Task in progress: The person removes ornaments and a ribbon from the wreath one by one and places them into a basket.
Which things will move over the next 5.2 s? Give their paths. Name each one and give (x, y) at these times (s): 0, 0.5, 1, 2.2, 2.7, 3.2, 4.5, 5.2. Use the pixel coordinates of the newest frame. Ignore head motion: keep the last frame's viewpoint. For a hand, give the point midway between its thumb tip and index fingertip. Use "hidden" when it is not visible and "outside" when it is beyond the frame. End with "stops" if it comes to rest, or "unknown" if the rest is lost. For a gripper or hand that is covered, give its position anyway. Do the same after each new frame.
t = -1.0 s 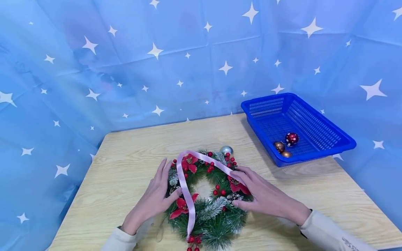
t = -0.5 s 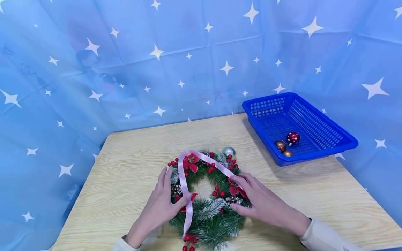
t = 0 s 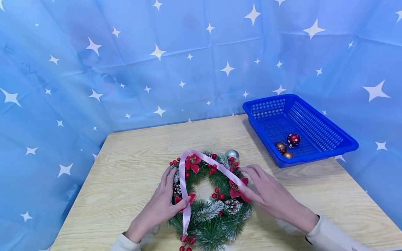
silver ball ornament: (232, 155) (232, 155) (236, 159) (263, 138) (293, 140) (294, 147) stops
left hand: (187, 182) (187, 181) (189, 180) (186, 179) (185, 178) (185, 179) (185, 177) (181, 177)
right hand: (244, 178) (247, 160) (245, 163) (270, 138) (299, 139) (299, 147) (250, 165) (232, 173)

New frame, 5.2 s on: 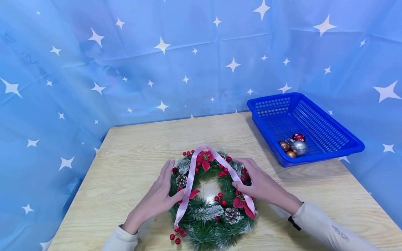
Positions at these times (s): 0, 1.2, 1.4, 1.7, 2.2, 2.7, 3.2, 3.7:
pink satin ribbon: (204, 148) (204, 148) (204, 148) (204, 148) (204, 148) (241, 154) (253, 146) hidden
left hand: (186, 174) (194, 175) (192, 175) (192, 183) (194, 186) (194, 183) (193, 182) unknown
right hand: (238, 172) (240, 168) (242, 170) (245, 174) (247, 161) (243, 157) (258, 145) unknown

